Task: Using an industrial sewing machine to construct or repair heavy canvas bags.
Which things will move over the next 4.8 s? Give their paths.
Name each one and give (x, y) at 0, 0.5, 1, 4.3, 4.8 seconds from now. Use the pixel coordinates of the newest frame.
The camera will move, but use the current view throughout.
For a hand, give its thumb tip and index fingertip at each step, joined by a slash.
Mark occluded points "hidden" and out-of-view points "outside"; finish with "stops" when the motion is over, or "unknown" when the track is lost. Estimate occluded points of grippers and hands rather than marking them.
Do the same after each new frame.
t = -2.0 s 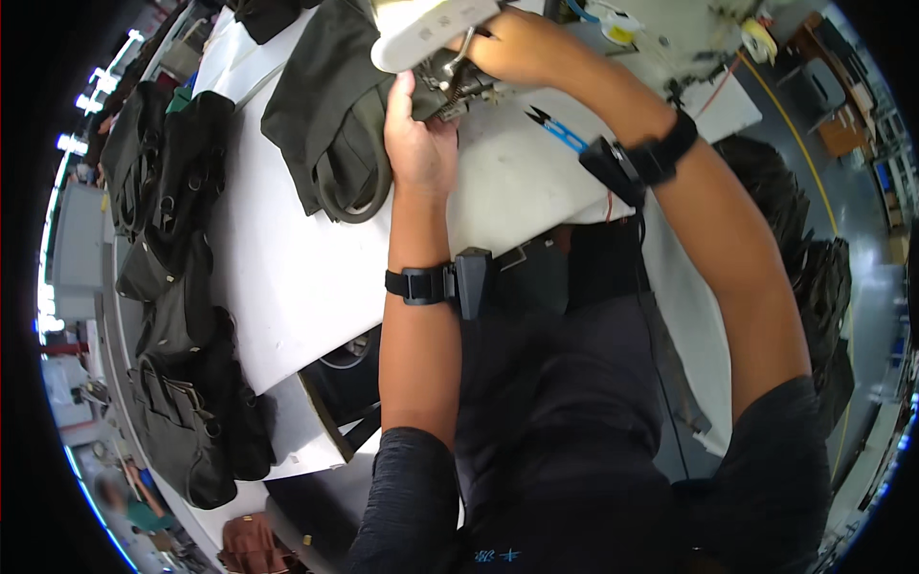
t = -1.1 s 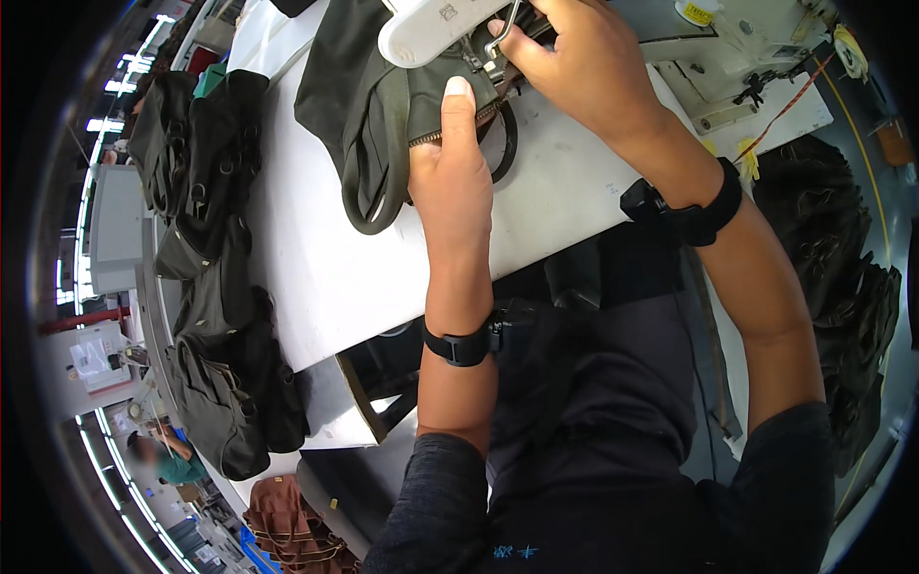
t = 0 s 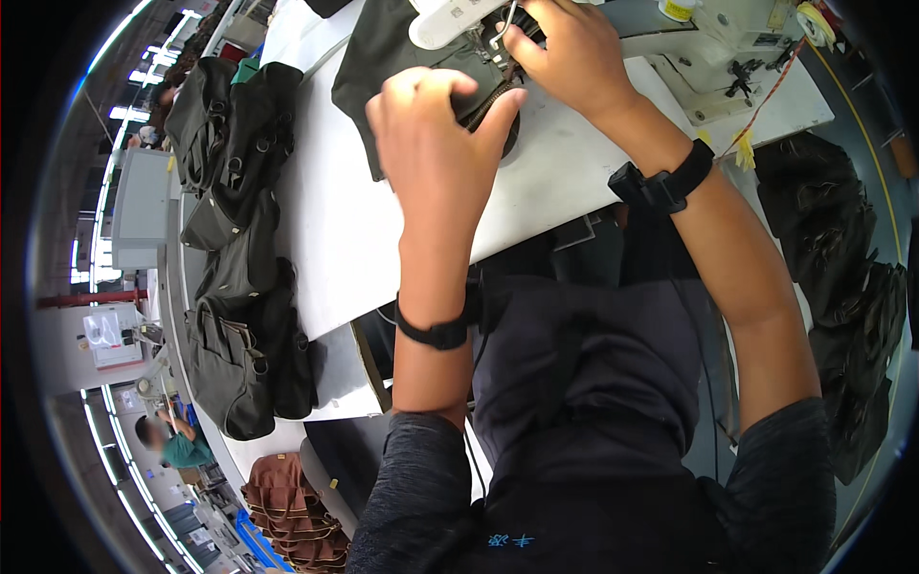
olive canvas bag with loop handles and brass zipper: (391, 60) (382, 62) (416, 84) (414, 79) (436, 74)
left hand: (505, 97)/(470, 87) (493, 98)/(485, 95) (394, 94)/(378, 83) (450, 107)/(481, 78) (438, 115)/(469, 84)

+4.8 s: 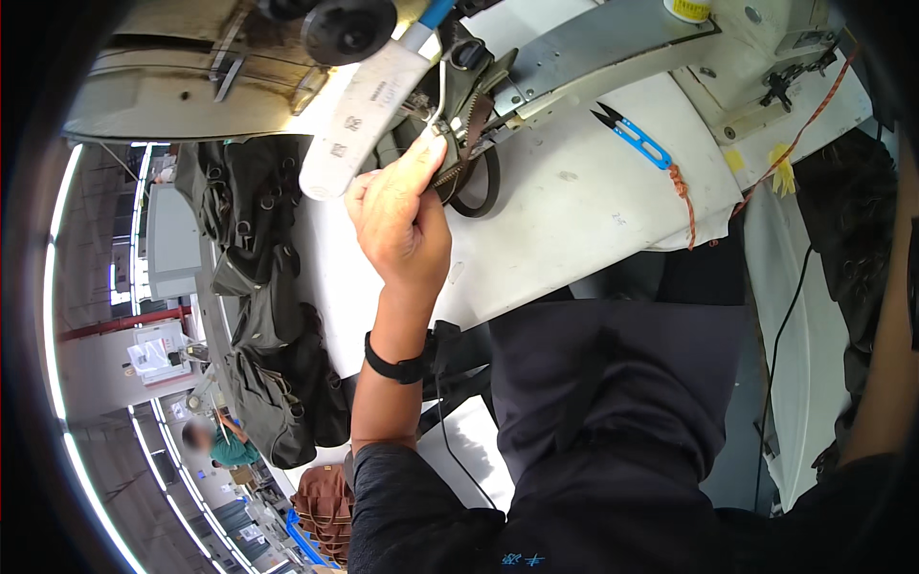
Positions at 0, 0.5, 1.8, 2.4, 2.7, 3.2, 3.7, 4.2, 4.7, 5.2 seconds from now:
olive canvas bag with loop handles and brass zipper: (402, 139) (359, 149) (357, 166) (342, 156) (341, 157) (342, 160) (344, 154) (349, 155) (343, 156) (342, 161)
left hand: (416, 183)/(438, 149) (428, 172)/(447, 140) (436, 181)/(453, 146) (440, 174)/(452, 149) (444, 166)/(452, 145) (450, 165)/(454, 151) (446, 161)/(452, 143) (447, 159)/(452, 142) (448, 155)/(450, 146) (442, 148)/(440, 143)

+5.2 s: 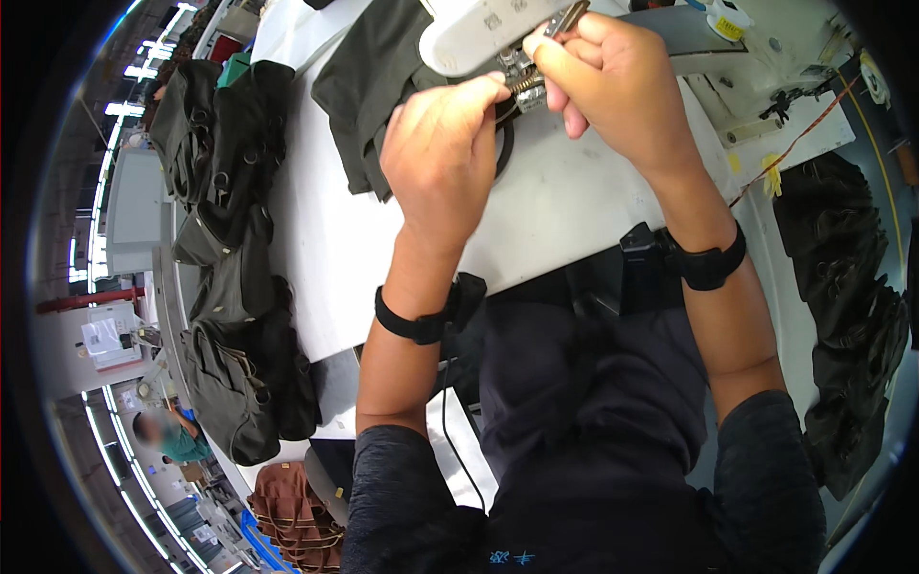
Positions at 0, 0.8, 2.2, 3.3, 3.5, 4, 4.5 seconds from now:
olive canvas bag with loop handles and brass zipper: (385, 89) (390, 82) (441, 135) (509, 261) (509, 254) (496, 253) (495, 239)
left hand: (489, 99)/(498, 89) (485, 99)/(493, 85) (461, 95)/(472, 71) (482, 122)/(470, 116) (471, 105)/(453, 80) (475, 94)/(475, 82) (486, 96)/(487, 93)
right hand: (528, 41)/(536, 63) (535, 42)/(542, 67) (537, 38)/(543, 66) (535, 94)/(520, 75) (618, 85)/(609, 95) (548, 142)/(512, 148) (543, 113)/(520, 124)

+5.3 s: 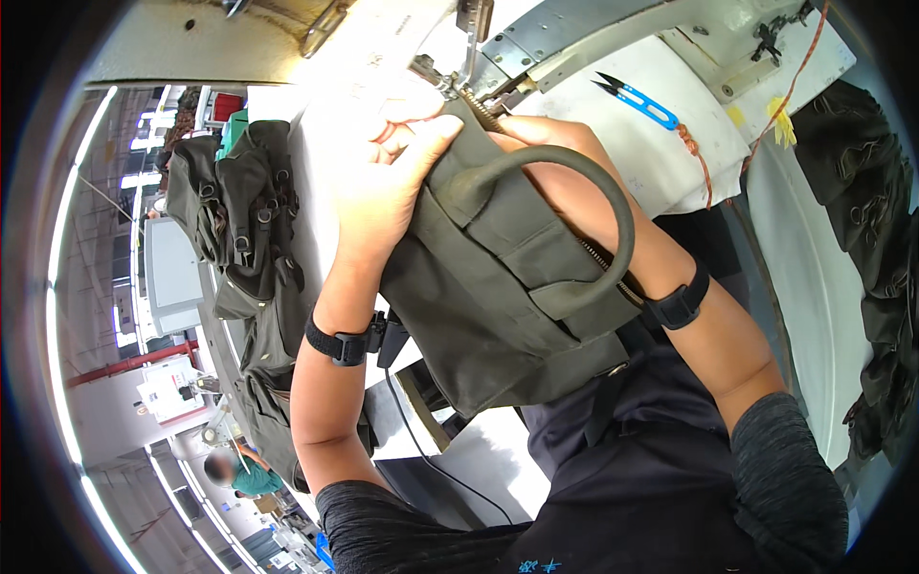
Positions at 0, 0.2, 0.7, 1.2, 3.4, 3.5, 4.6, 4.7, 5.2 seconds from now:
olive canvas bag with loop handles and brass zipper: (503, 265) (498, 261) (498, 259) (486, 245) (469, 279) (469, 275) (495, 317) (488, 266) (449, 260)
left hand: (445, 127)/(434, 104) (450, 130)/(434, 104) (474, 139)/(445, 95) (456, 105)/(431, 75) (561, 294)/(573, 298) (563, 294)/(574, 298) (562, 235)/(551, 201) (452, 288)/(422, 275) (549, 268)/(509, 210)
right hand: (482, 147)/(481, 150) (499, 154)/(486, 141) (539, 180)/(518, 171) (530, 145)/(505, 131) (571, 264)/(582, 290) (572, 262)/(583, 288) (581, 251)/(576, 280) (572, 258)/(572, 289) (585, 270)/(571, 300)

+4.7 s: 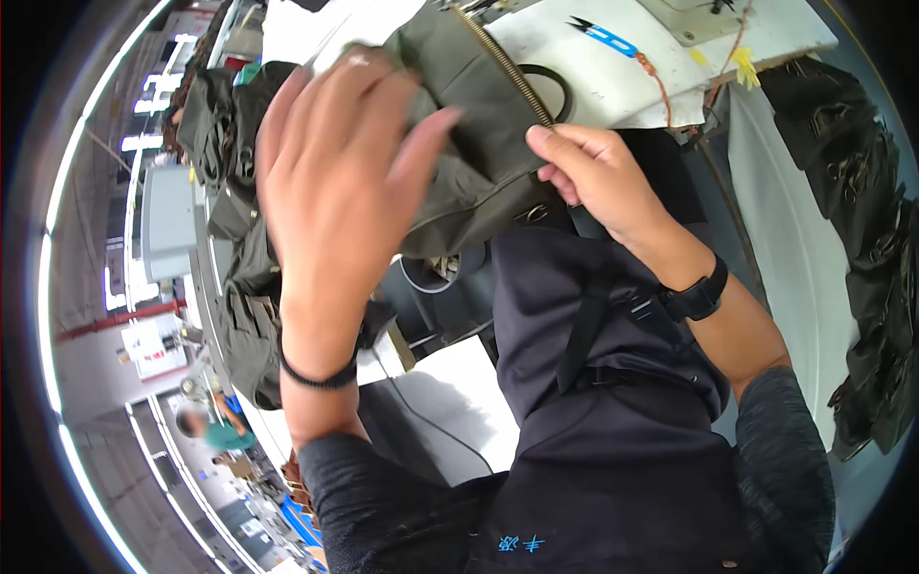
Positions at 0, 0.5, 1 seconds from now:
olive canvas bag with loop handles and brass zipper: (459, 136) (424, 110) (420, 101)
left hand: (423, 117)/(400, 94) (506, 119)/(475, 72) (509, 125)/(483, 65)
right hand: (532, 131)/(535, 167) (539, 126)/(527, 155) (543, 138)/(519, 157)

